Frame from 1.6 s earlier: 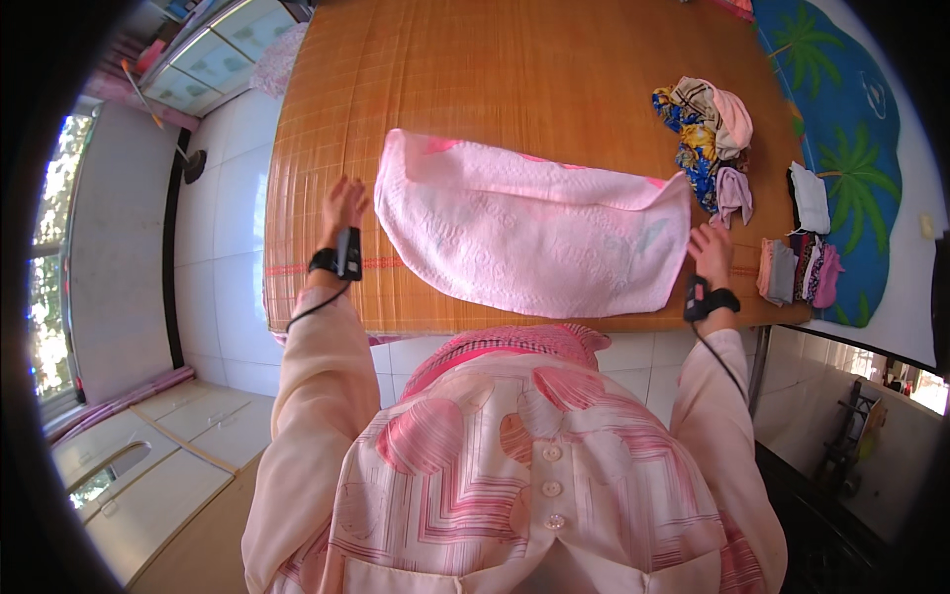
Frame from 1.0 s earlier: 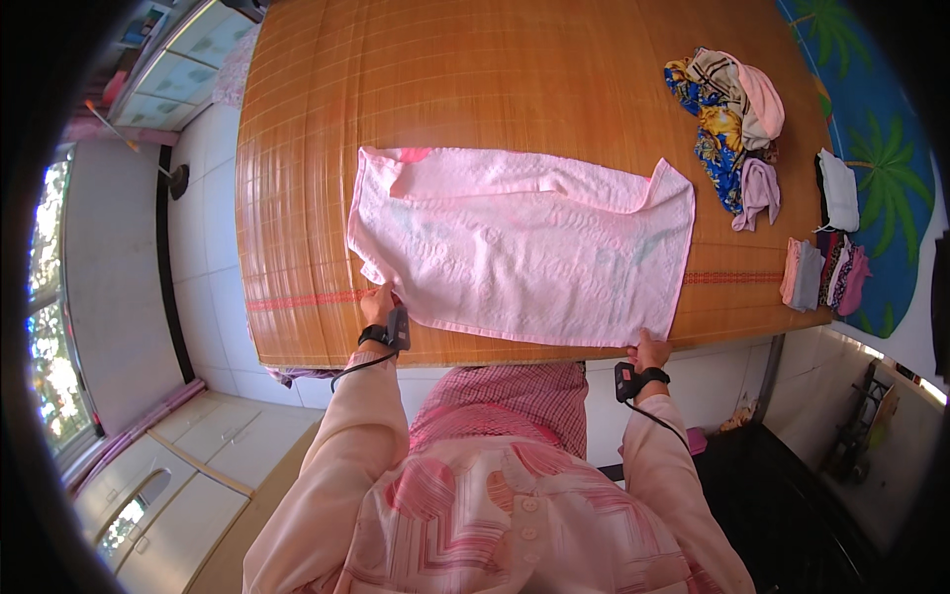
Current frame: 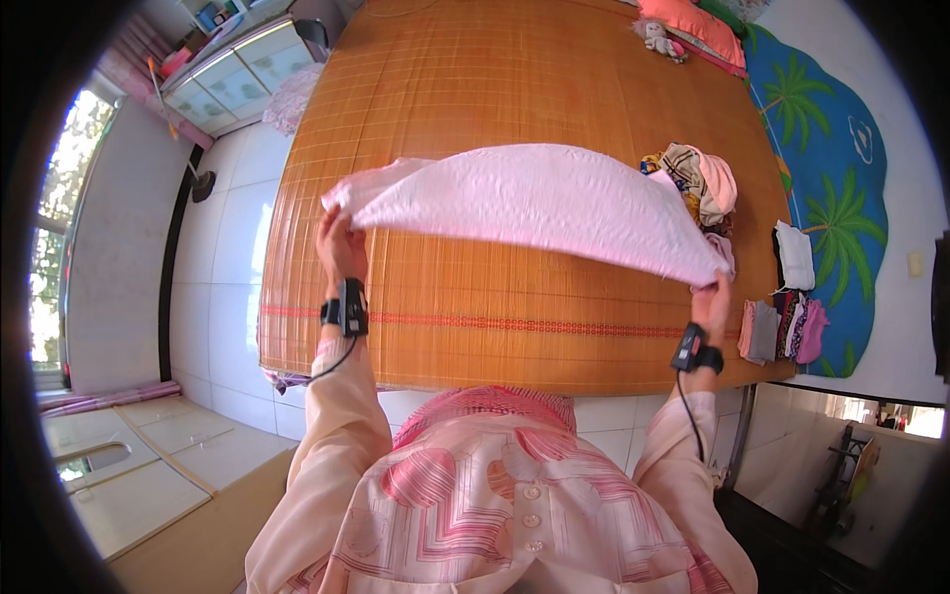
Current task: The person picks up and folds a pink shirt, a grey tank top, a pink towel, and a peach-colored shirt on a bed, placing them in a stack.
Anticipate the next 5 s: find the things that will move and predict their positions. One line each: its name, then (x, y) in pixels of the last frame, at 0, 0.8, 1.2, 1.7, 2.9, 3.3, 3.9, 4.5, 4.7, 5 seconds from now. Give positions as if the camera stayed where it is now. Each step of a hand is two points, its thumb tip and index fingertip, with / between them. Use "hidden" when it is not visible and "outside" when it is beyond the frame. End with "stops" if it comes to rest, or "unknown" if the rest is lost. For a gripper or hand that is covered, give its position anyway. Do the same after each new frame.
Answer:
pink towel with flower print: (527, 200) (506, 287) (497, 292) (517, 280) (518, 262) (533, 253) (540, 243) (550, 193) (527, 230) (515, 293)
left hand: (348, 215)/(340, 202) (362, 328)/(362, 329) (349, 331)/(355, 335) (447, 296)/(444, 290) (522, 296)/(522, 285) (500, 200)/(504, 189) (373, 178)/(381, 150) (412, 183)/(418, 170) (428, 271)/(435, 265) (432, 353)/(436, 352)
right hand: (719, 270)/(718, 260) (642, 353)/(640, 355) (640, 378)/(640, 383) (572, 314)/(574, 320) (516, 341)/(525, 326) (574, 329)/(568, 334) (750, 280)/(748, 255) (693, 235)/(687, 222) (629, 311)/(624, 304) (588, 378)/(584, 376)

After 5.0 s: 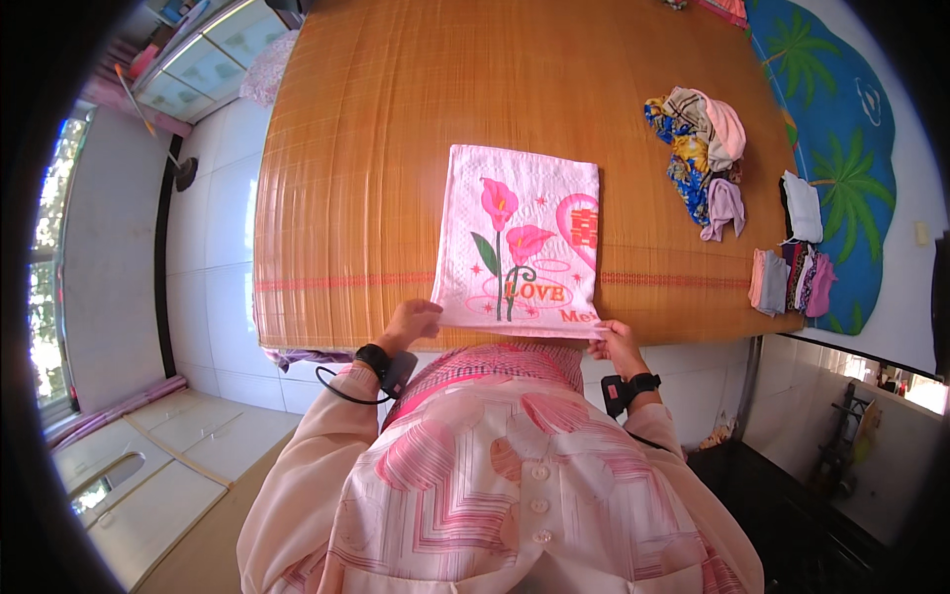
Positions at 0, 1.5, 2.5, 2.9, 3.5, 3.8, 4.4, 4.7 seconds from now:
pink towel with flower print: (520, 242) (515, 235) (526, 290) (532, 266) (528, 266) (534, 264) (527, 269) (528, 268)
left hand: (436, 312)/(440, 311) (441, 280)/(428, 282) (444, 329)/(453, 323) (440, 235)/(448, 252) (464, 236)/(442, 227) (463, 229)/(456, 227) (458, 244)/(450, 237) (457, 247)/(449, 242)
right hand: (601, 329)/(596, 327) (580, 297)/(589, 303) (613, 341)/(606, 341) (621, 248)/(616, 262) (601, 251)/(607, 251) (606, 246)/(609, 244) (596, 256)/(604, 255) (602, 260)/(609, 260)

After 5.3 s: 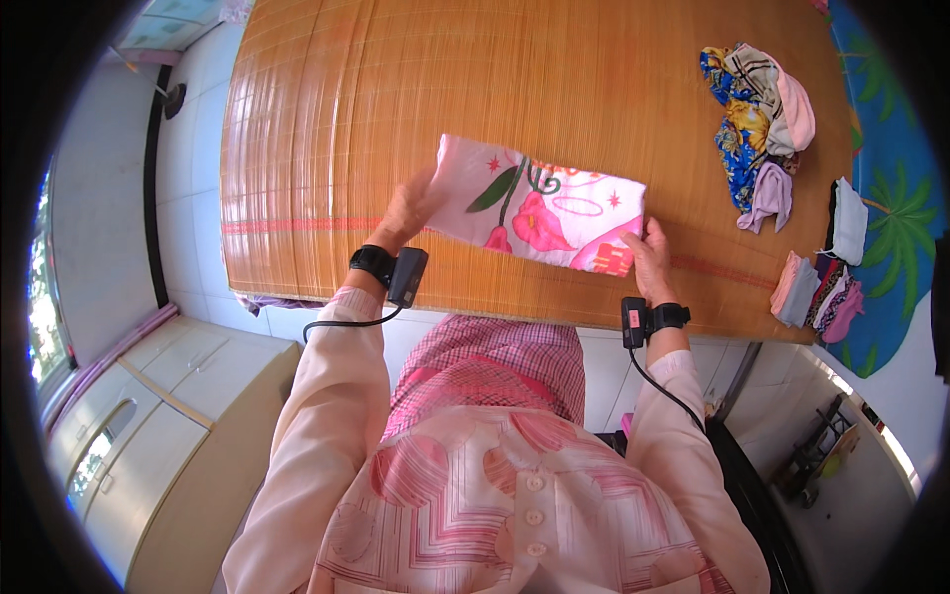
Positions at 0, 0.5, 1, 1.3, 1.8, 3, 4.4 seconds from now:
pink towel with flower print: (534, 206) (534, 215) (538, 216) (541, 218) (508, 205) (631, 292) (841, 323)
left hand: (444, 196)/(443, 180) (396, 209)/(399, 200) (503, 218)/(500, 203) (552, 241)/(555, 236) (453, 212)/(457, 214) (572, 304)/(579, 297) (646, 289)/(642, 287)
right hand: (623, 231)/(629, 222) (635, 249)/(635, 243) (618, 249)/(619, 242) (590, 255)/(600, 236) (502, 221)/(504, 217) (631, 295)/(625, 291) (826, 332)/(822, 328)

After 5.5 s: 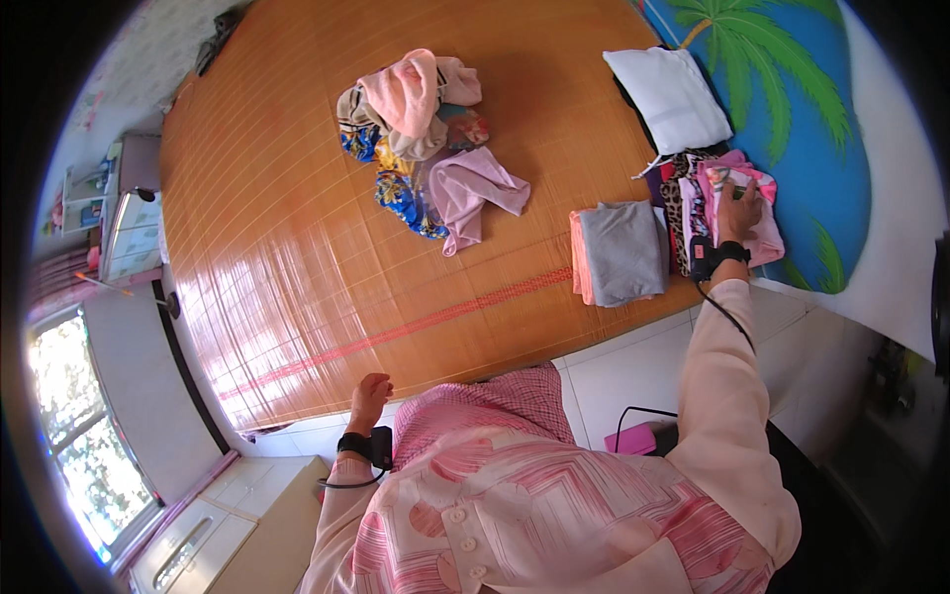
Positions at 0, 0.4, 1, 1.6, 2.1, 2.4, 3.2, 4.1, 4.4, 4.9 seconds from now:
pink towel with flower print: (745, 212) (746, 216) (743, 238) (743, 238) (743, 238) (743, 238) hidden hidden hidden hidden
folded grey tank top: (623, 252) (623, 252) (628, 246) (632, 240) (741, 295) (787, 206) (747, 212) (741, 200) (743, 195) (743, 204)
left hand: (384, 383)/(388, 379) (401, 362)/(404, 359) (382, 350)/(386, 347) (375, 393)/(380, 390) (391, 367)/(397, 364) (412, 370)/(417, 367) (430, 387)/(433, 381) (432, 378)/(432, 374) (445, 370)/(445, 363) (448, 403)/(450, 398)
right hand: (727, 178)/(753, 179) (751, 203)/(759, 200) (630, 279)/(616, 286) (661, 259)/(655, 257) (790, 306)/(786, 288) (798, 250)/(791, 235) (734, 246)/(726, 244) (708, 176)/(724, 159) (712, 170)/(727, 157) (624, 161)/(622, 141)

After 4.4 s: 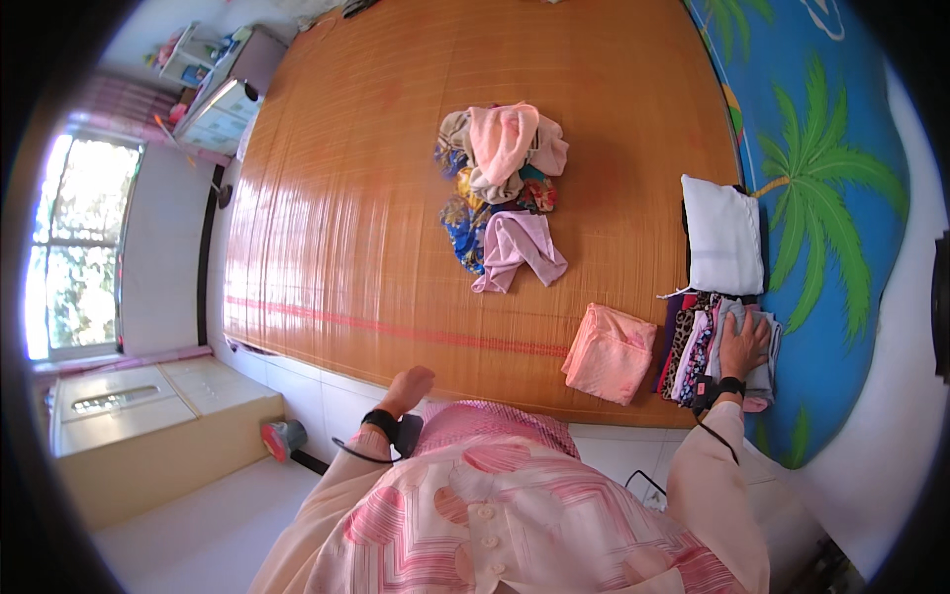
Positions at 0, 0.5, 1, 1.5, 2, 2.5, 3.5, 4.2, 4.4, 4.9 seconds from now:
lilac-pink small garment: (518, 248) (518, 248) (516, 247) (574, 265) (632, 240) (632, 240) (632, 240) (632, 240) (632, 240) hidden
peach patterned cloth: (503, 140) (503, 140) (503, 140) (503, 140) (503, 140) (506, 138) (310, 307) (288, 379) (274, 395) (200, 425)
left hand: (427, 381)/(430, 375) (416, 408)/(420, 406) (415, 457)/(419, 454) (421, 417)/(426, 414) (421, 414)/(426, 409) (417, 443)/(421, 441) (325, 341)/(309, 312) (308, 391)/(311, 384) (300, 412)/(300, 409) (192, 446)/(195, 436)
right hand: (731, 318)/(750, 310) (653, 280)/(659, 262) (509, 267)/(514, 258) (607, 253)/(608, 258) (560, 195)/(565, 186) (515, 154)/(513, 160) (312, 328)/(317, 334) (288, 334)/(289, 341) (259, 348)/(259, 354) (191, 338)/(194, 341)

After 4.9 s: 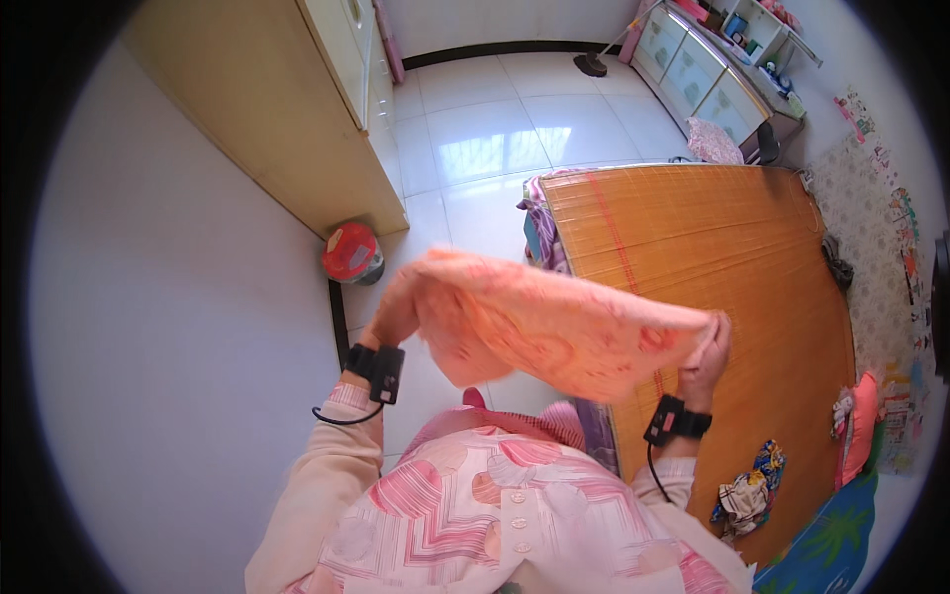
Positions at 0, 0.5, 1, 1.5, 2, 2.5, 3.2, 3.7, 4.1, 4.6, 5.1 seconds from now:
peach patterned cloth: (546, 327) (464, 138) (528, 27) (593, 39) (673, 62) (701, 61) (727, 74) (731, 82) (735, 77) (725, 65) (721, 65)
left hand: (430, 257)/(458, 259) (442, 82)/(442, 78) (513, 38)/(520, 35) outside/(612, 2) (649, 34)/(649, 38) (696, 47)/(702, 52) (736, 50)/(739, 58) (727, 57)/(727, 62) (728, 51)/(727, 55) (726, 52)/(731, 61) (725, 44)/(727, 48)
right hand: (717, 316)/(709, 317) (510, 106)/(500, 108) outside (597, 37)/(611, 45) (692, 49)/(688, 50) (715, 40)/(711, 43) (731, 67)/(733, 76) (750, 81)/(750, 84) (754, 81)/(754, 81) (736, 54)/(737, 57) (723, 67)/(724, 72)

